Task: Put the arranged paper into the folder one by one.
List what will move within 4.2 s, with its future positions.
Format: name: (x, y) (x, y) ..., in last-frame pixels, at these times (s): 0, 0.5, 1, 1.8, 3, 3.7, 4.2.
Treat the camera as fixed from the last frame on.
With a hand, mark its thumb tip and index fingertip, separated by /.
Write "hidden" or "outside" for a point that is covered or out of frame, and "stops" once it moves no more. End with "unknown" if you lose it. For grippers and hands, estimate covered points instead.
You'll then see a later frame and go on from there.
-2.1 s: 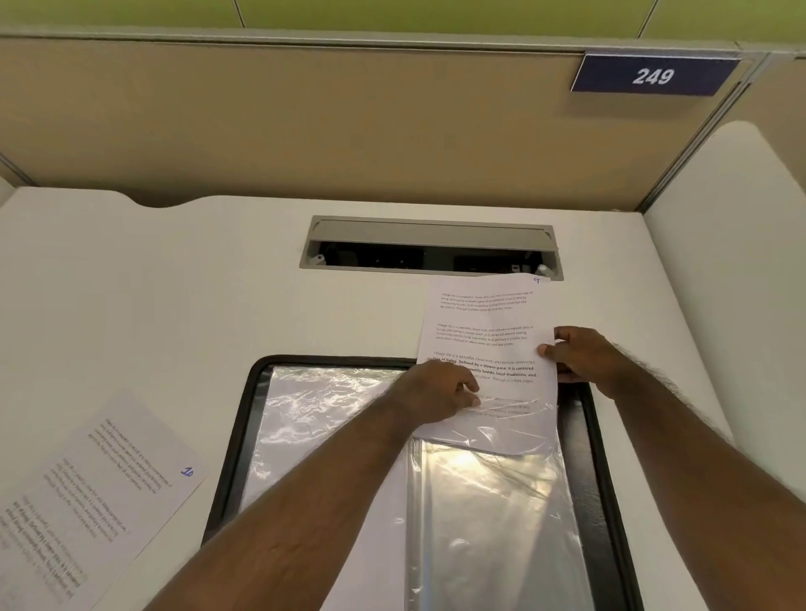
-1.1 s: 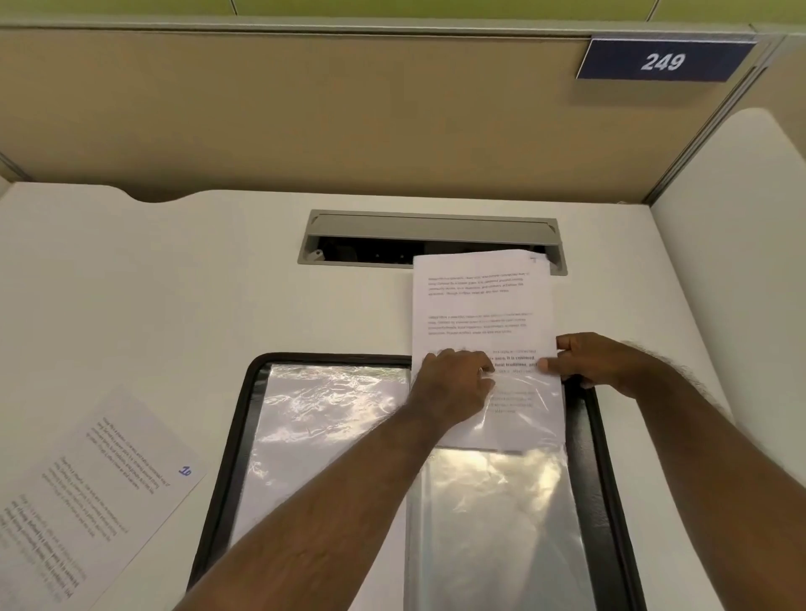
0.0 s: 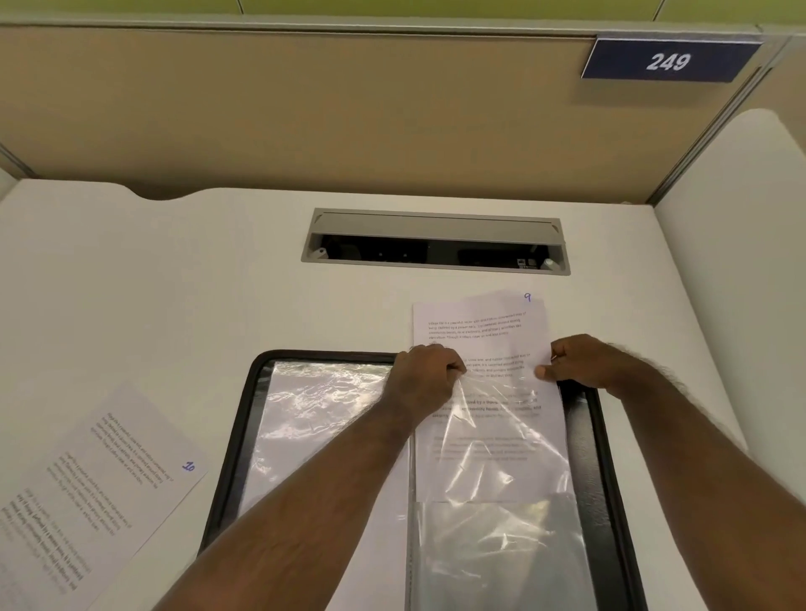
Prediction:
printed sheet numbered 9: (487, 393) (490, 407) (490, 412) (495, 415) (494, 485) (497, 498) (497, 520)
left hand: (456, 369)/(464, 371) (457, 371)/(463, 373) (451, 374)/(456, 376) (442, 371)/(448, 377) (449, 368)/(454, 377) (442, 367)/(447, 373) (442, 376)/(448, 384)
right hand: (534, 377)/(535, 372) (532, 360)/(532, 358) (538, 346)/(539, 344) (542, 351)/(543, 338) (529, 378)/(517, 377) (531, 409)/(533, 404) (532, 405)/(522, 399)

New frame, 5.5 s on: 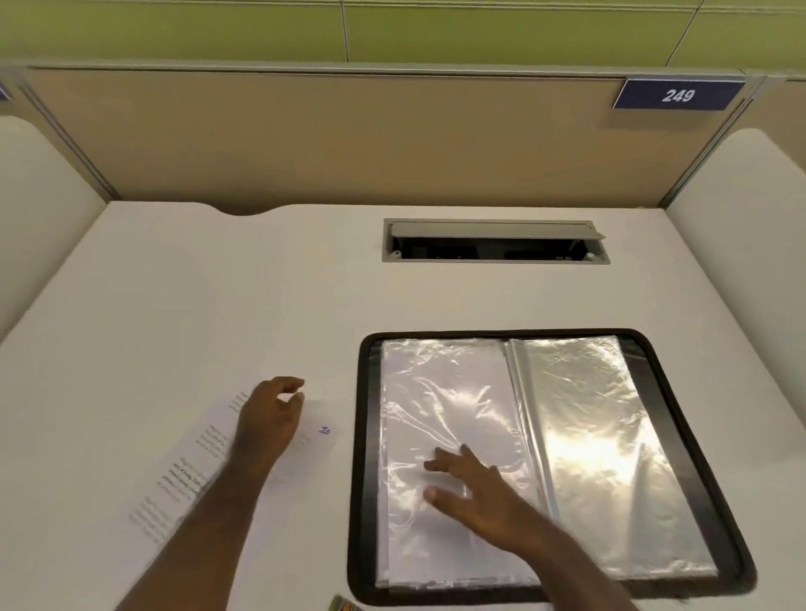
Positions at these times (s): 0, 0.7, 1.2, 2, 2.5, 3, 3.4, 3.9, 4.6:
printed sheet numbered 10: (204, 476) (215, 490) (218, 488) (315, 390) (503, 389) (659, 286) (634, 284) (626, 283) (661, 265)
left hand: (297, 396)/(300, 384) (183, 492)/(148, 475) (176, 483)/(166, 474) (270, 435)/(273, 386) (438, 381)/(442, 381) (531, 348)/(533, 339) (530, 354)/(525, 337) (525, 345)/(513, 330) (540, 341)/(538, 336)
right hand: (433, 494)/(421, 473) (311, 501)/(321, 438) (314, 486)/(326, 429) (372, 405)/(366, 390) (565, 386)/(558, 371) (700, 321)/(702, 308) (677, 313)/(674, 296) (669, 310)/(666, 296) (697, 302)/(700, 285)

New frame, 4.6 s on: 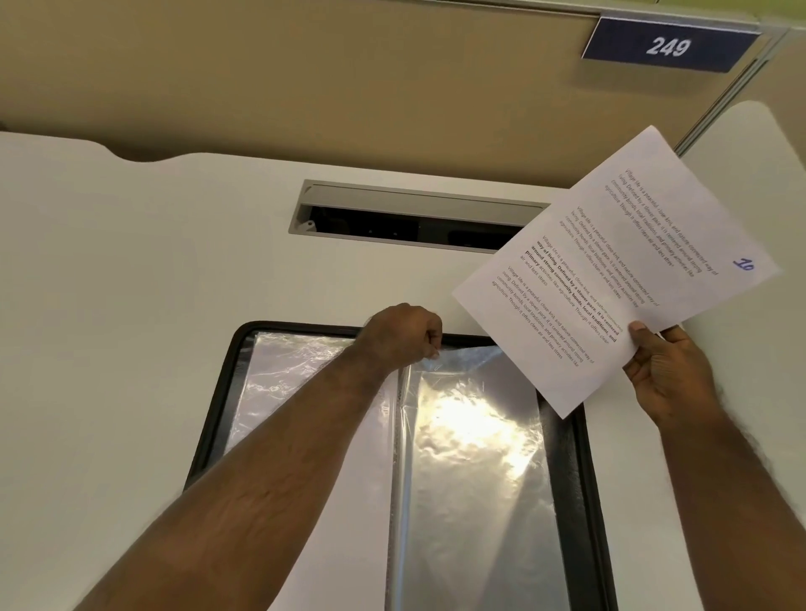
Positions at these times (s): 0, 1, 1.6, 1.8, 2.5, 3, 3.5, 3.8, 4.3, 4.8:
printed sheet numbered 10: (604, 271) (609, 234) (496, 208) (487, 212) (507, 215) (508, 260) (505, 282) (497, 295) (485, 305) (478, 320)
left hand: (436, 352)/(434, 347) (442, 346)/(442, 343) (434, 372)/(442, 373) (433, 369)/(442, 368) (465, 364)/(472, 365) (425, 345)/(432, 344) (417, 339)/(417, 342) (415, 339)/(418, 341) (411, 340)/(413, 341) (460, 360)/(452, 359)
right hand: (630, 325)/(638, 305) (627, 295)/(636, 274) (528, 258)/(537, 240) (523, 260)/(528, 245) (546, 260)/(554, 246) (557, 279)/(561, 266) (549, 293)/(550, 278) (539, 305)/(544, 284) (530, 315)/(527, 292) (515, 324)/(514, 314)

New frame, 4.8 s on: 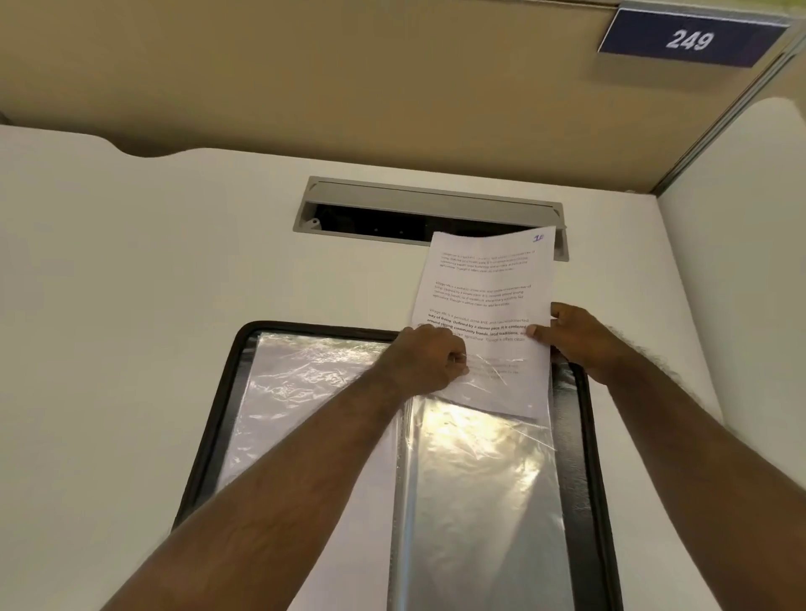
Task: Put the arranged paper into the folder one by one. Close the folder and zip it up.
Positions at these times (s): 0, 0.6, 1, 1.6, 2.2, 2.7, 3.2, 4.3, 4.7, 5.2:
printed sheet numbered 9: (287, 409) (287, 409) (287, 409) (287, 409) (287, 409) (287, 409) (287, 409) (200, 458) (173, 450) hidden
printed sheet numbered 10: (485, 322) (476, 350) (478, 374) (478, 410) (479, 443) (477, 496) (480, 496) (374, 487) (343, 491) (332, 501)
black zippered portfolio folder: (403, 474) (403, 474) (403, 474) (403, 474) (403, 474) (403, 474) (403, 474) (270, 491) (231, 500) (226, 548)
left hand: (466, 364)/(458, 363) (446, 346)/(454, 352) (447, 355)/(457, 360) (452, 351)/(459, 354) (446, 345)/(452, 350) (447, 349)/(454, 348) (275, 396)/(279, 373) (69, 470)/(76, 440) (6, 448)/(11, 413) (131, 495)/(130, 430)
right hand: (524, 328)/(522, 317) (531, 344)/(535, 344) (526, 329)/(529, 328) (522, 321)/(526, 310) (519, 344)/(508, 328) (531, 376)/(496, 368) (591, 475)/(600, 440) (460, 539)/(460, 541) (434, 549)/(431, 544) (395, 536)/(408, 503)

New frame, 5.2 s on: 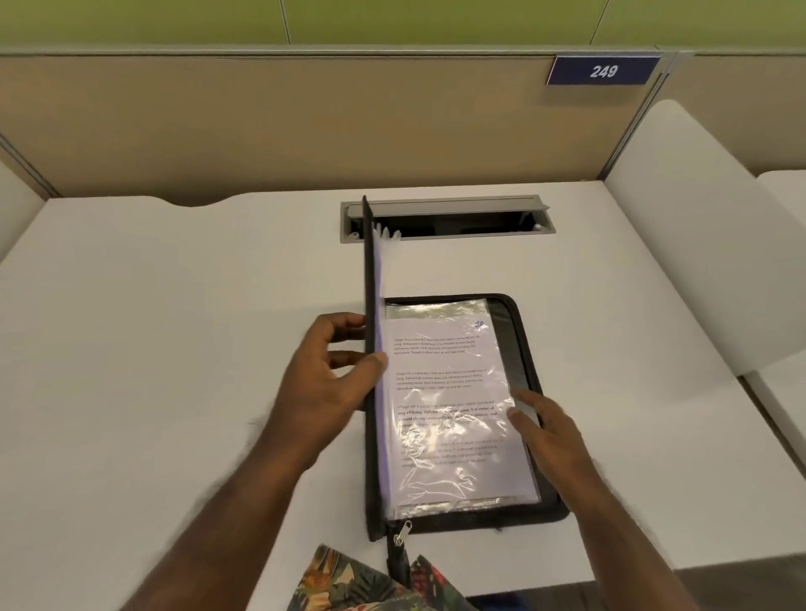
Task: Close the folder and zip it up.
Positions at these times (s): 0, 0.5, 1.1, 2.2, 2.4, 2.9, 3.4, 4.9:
black zippered portfolio folder: (422, 406) (468, 384) (458, 389) (453, 383) (457, 382) (462, 378) (463, 377) (447, 381)
left hand: (386, 349)/(366, 319) (522, 404)/(506, 373) (401, 487)/(375, 466) (411, 486)/(411, 489) (411, 481)/(416, 481) (419, 512)/(425, 470) (417, 523)/(426, 466) (389, 467)/(390, 440)
right hand: (509, 413)/(508, 394) (537, 392)/(502, 396) (520, 406)/(528, 399) (430, 520)/(430, 521) (427, 524)/(428, 517) (415, 540)/(435, 512) (431, 520)/(430, 522) (558, 432)/(555, 426)

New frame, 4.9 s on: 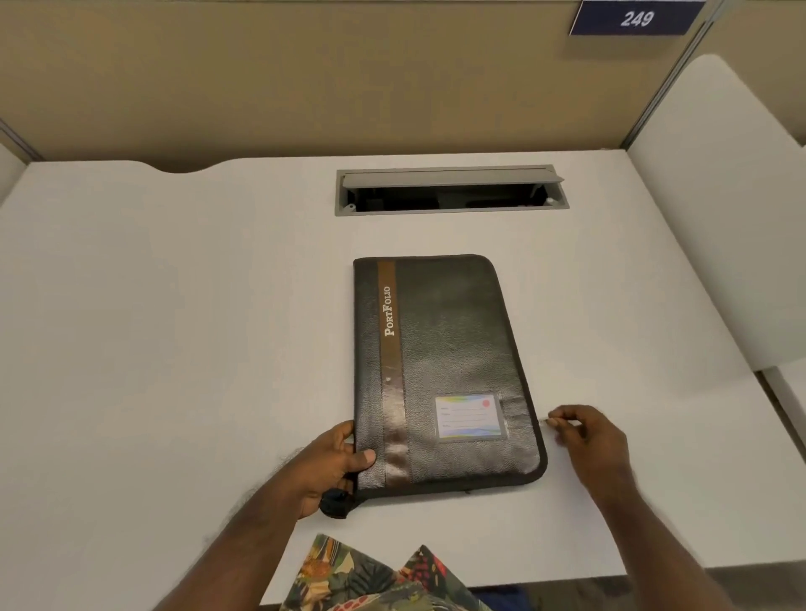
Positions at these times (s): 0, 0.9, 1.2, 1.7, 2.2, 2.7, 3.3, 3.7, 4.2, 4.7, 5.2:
black zippered portfolio folder: (441, 368) (435, 374) (440, 374) (431, 363) (456, 412) (452, 398) (487, 400) (434, 367) (466, 347) (546, 309) (561, 307)
left hand: (376, 457)/(378, 428) (376, 480)/(378, 444) (387, 483)/(387, 444) (383, 465)/(379, 432) (377, 514)/(386, 475) (382, 397)/(381, 382) (415, 388)/(412, 371) (371, 366)/(369, 354) (397, 364)/(405, 335) (483, 331)/(484, 301) (505, 329)/(498, 308)
right hand: (556, 425)/(552, 420) (511, 332)/(507, 333) (511, 329)/(510, 329) (519, 336)/(519, 338) (522, 289)/(519, 288) (537, 278)/(534, 278) (428, 243)/(420, 242) (510, 307)/(527, 303) (538, 366)/(538, 341) (609, 331)/(611, 312) (620, 323)/(620, 313)

